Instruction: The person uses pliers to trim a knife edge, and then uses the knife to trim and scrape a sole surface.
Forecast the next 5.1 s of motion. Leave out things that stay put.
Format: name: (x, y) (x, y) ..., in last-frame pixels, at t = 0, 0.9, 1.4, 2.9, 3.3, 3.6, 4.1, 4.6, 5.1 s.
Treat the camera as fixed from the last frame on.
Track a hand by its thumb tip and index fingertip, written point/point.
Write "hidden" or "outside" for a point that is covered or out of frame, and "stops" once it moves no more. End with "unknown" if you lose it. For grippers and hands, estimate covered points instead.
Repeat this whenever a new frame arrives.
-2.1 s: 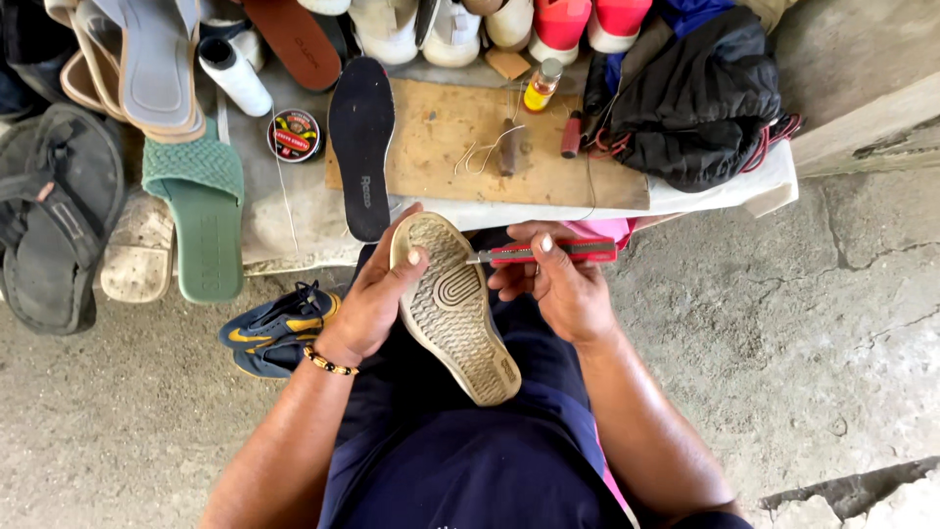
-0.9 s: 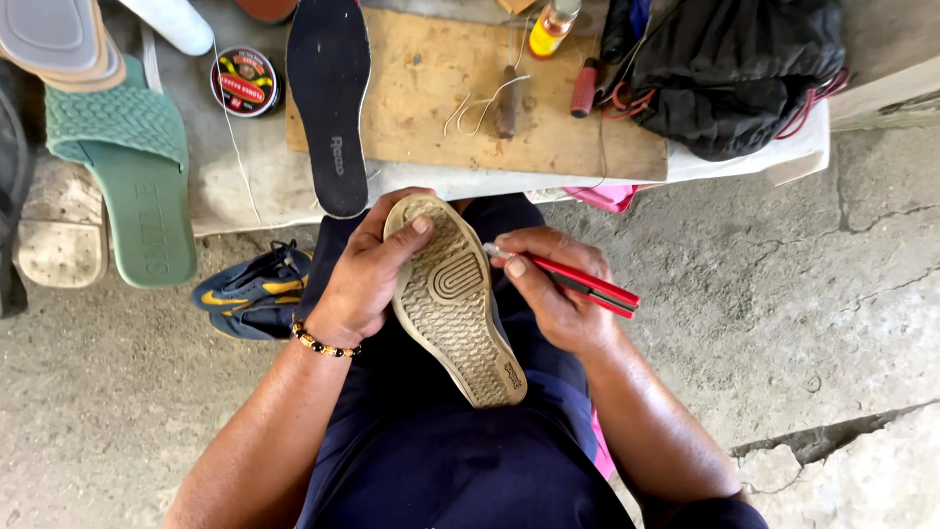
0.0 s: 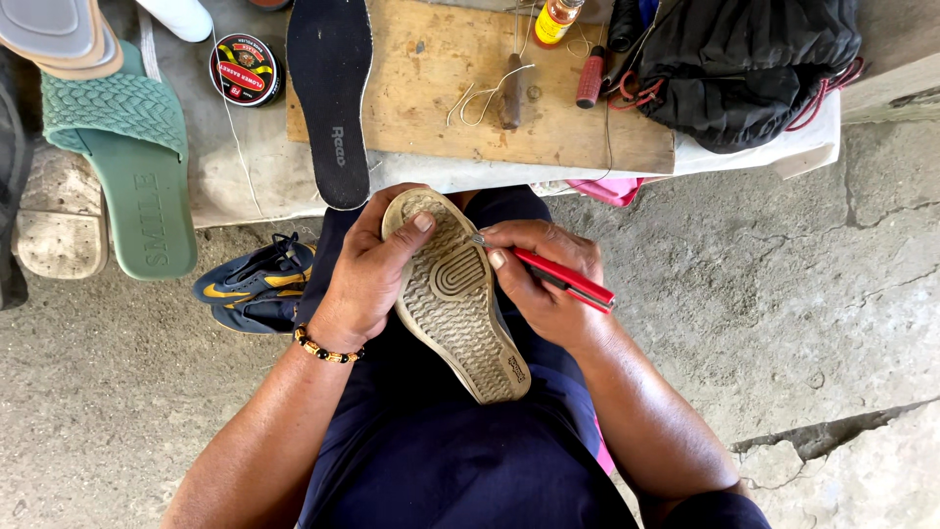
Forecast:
red utility knife: (549, 270) (548, 290) (549, 294) (533, 332) (584, 307) (574, 284) (545, 297) (539, 300) (532, 320)
left hand: (424, 215)/(420, 189) (433, 223)/(427, 198) (430, 223)/(425, 198) (441, 220)/(432, 191) (440, 218)/(433, 186) (433, 215)/(428, 186) (411, 226)/(395, 197) (406, 228)/(391, 200) (411, 235)/(392, 210)
right hand: (491, 246)/(486, 236) (499, 261)/(496, 254) (500, 267)/(496, 262) (502, 287)/(490, 278) (529, 274)/(524, 261) (524, 258)/(517, 244) (493, 274)/(490, 261) (487, 275)/(483, 264) (489, 293)/(484, 285)

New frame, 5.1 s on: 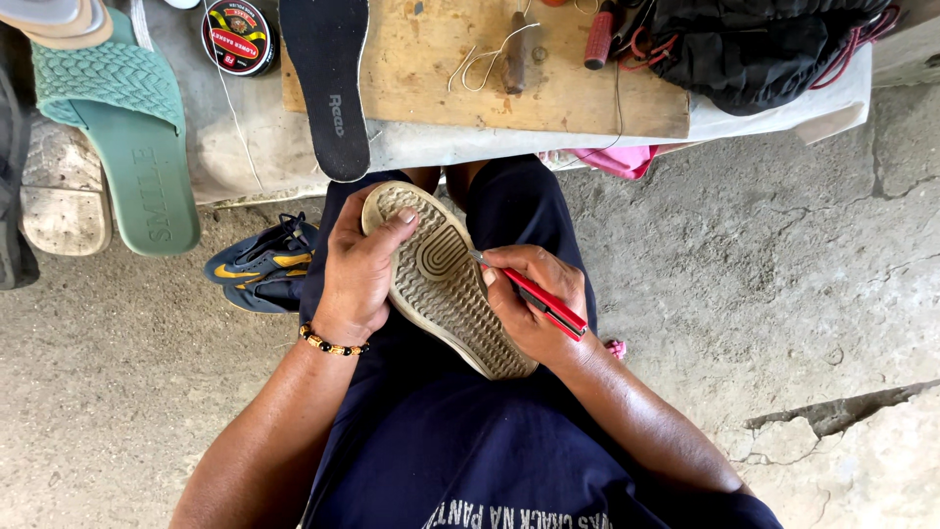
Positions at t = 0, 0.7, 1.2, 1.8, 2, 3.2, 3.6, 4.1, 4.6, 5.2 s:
shoe with beige sole: (446, 284) (445, 276) (444, 275) (444, 280) (444, 275) (457, 276) (463, 279) (478, 279) (472, 325) (454, 340)
red utility knife: (536, 295) (558, 295) (537, 292) (507, 332) (536, 321) (570, 285) (570, 299) (627, 290) (720, 310) (603, 258)
left hand: (412, 211)/(393, 186) (407, 205)/(386, 176) (406, 206)/(383, 176) (408, 212)/(386, 184) (406, 207)/(385, 179) (393, 195)/(395, 163) (373, 162)/(437, 159) (468, 246)/(438, 168) (503, 300)/(531, 212) (492, 387)/(473, 274)
right hand: (492, 268)/(486, 260) (507, 264)/(500, 252) (491, 261)/(487, 251) (490, 286)/(478, 274) (503, 281)/(491, 265) (514, 259)/(508, 247) (507, 276)/(495, 264) (574, 262)/(548, 239) (699, 257)/(660, 226) (562, 223)/(541, 211)

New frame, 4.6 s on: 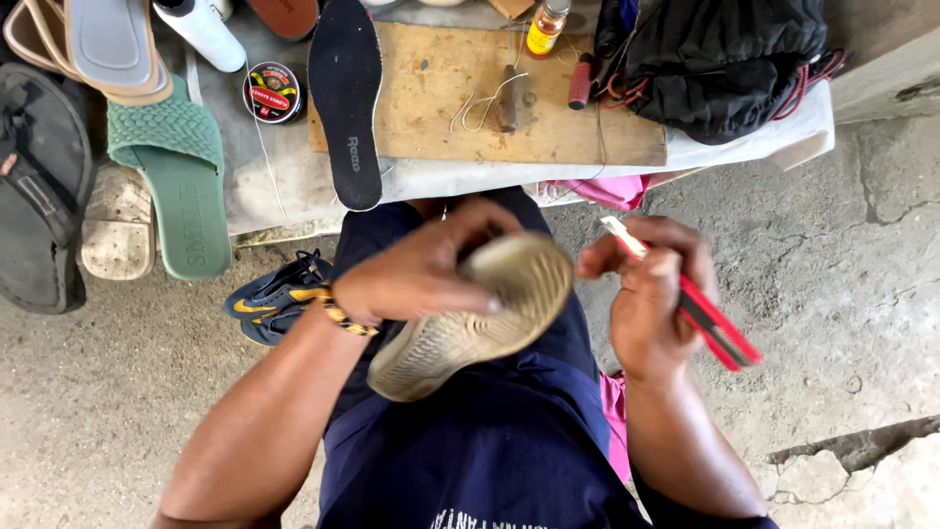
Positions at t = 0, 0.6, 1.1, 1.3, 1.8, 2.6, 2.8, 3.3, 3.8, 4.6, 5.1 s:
shoe with beige sole: (470, 320) (455, 341) (406, 273) (407, 269) (421, 266) (424, 268) (424, 268) (426, 269) (427, 270) (428, 267) (438, 264)
red utility knife: (684, 292) (588, 263) (542, 238) (543, 237) (533, 243) (530, 249) (533, 250) (534, 256) (540, 261) (554, 281) (568, 247)
left hand: (496, 296)/(519, 221) (492, 388)/(471, 278) (408, 321)/(431, 216) (408, 303)/(428, 217) (423, 271)/(446, 219) (422, 271)/(449, 223) (425, 259)/(452, 225) (427, 255)/(453, 226) (423, 257)/(455, 226) (420, 260)/(456, 227) (445, 296)/(459, 214)
right hand: (661, 246)/(629, 224) (549, 231)/(531, 224) (499, 222)/(494, 215) (498, 229)/(491, 223) (488, 243)/(484, 232) (488, 246)/(483, 236) (491, 249)/(486, 239) (495, 253)/(489, 243) (499, 259)/(495, 247) (512, 276)/(508, 263) (522, 248)/(517, 237)

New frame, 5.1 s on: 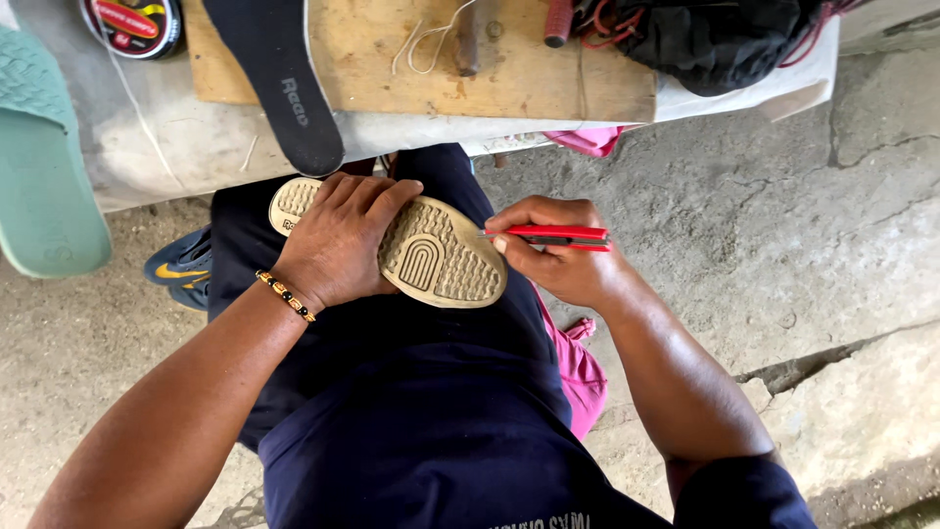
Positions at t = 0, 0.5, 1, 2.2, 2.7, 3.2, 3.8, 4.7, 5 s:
shoe with beige sole: (394, 244) (398, 249) (398, 251) (397, 257) (398, 255) (412, 270) (376, 278) (339, 319) (334, 322)
red utility knife: (549, 235) (554, 261) (563, 278) (560, 323) (556, 340) (605, 307) (560, 273) (414, 333) (409, 340)
left hand: (404, 280)/(416, 184) (409, 289)/(424, 194) (401, 289)/(425, 195) (411, 296)/(420, 200) (414, 279)/(423, 197) (440, 340)/(447, 209) (342, 233)/(280, 152) (263, 240)/(345, 240) (257, 246)/(339, 242)
right hand: (495, 236)/(489, 223) (504, 255)/(501, 245) (513, 268)/(511, 254) (521, 298)/(519, 283) (519, 310)/(518, 300) (570, 283)/(561, 268) (528, 246)/(492, 234) (347, 328)/(338, 303) (343, 327)/(335, 308)

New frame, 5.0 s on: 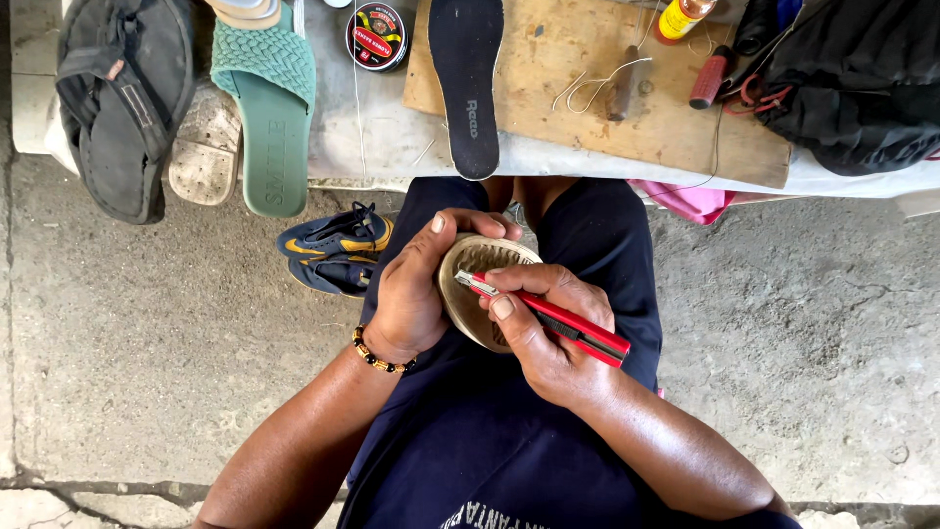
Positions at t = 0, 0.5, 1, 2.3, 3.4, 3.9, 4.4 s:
red utility knife: (546, 316) (544, 328) (544, 338) (540, 326) (540, 329) (541, 330) (530, 312)
left hand: (443, 217)/(497, 230) (451, 221)/(498, 236) (469, 230)/(508, 255) (465, 217)/(505, 242) (462, 220)/(501, 241) (460, 217)/(498, 239) (451, 205)/(485, 226)
right hand: (496, 292)/(492, 277) (494, 301)/(490, 280) (491, 313)/(489, 298) (488, 311)/(484, 296) (484, 319)/(480, 307) (486, 322)/(484, 313) (480, 307)/(479, 298)

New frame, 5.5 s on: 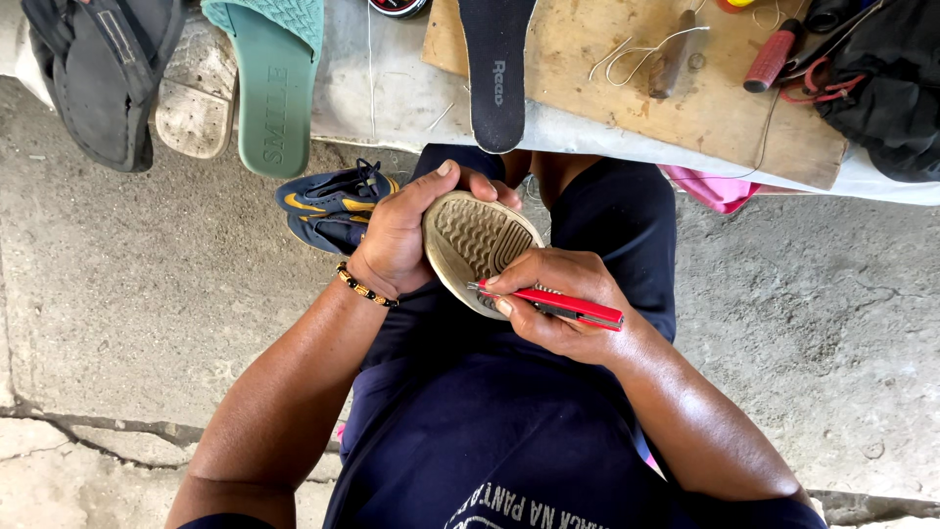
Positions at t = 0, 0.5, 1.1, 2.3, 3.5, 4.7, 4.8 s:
red utility knife: (548, 303) (550, 304) (569, 290) (556, 276) (547, 299) (544, 285) (540, 285)
left hand: (458, 168)/(494, 193) (457, 165)/(493, 190) (440, 154)/(484, 177) (430, 241)/(422, 169) (428, 251)/(451, 163) (424, 254)/(430, 172) (418, 231)/(428, 172)
right hand: (496, 298)/(494, 290) (498, 301)/(499, 295) (516, 301)/(511, 284) (529, 271)/(517, 252) (498, 299)/(501, 279) (514, 293)/(507, 277) (510, 292)/(504, 276)

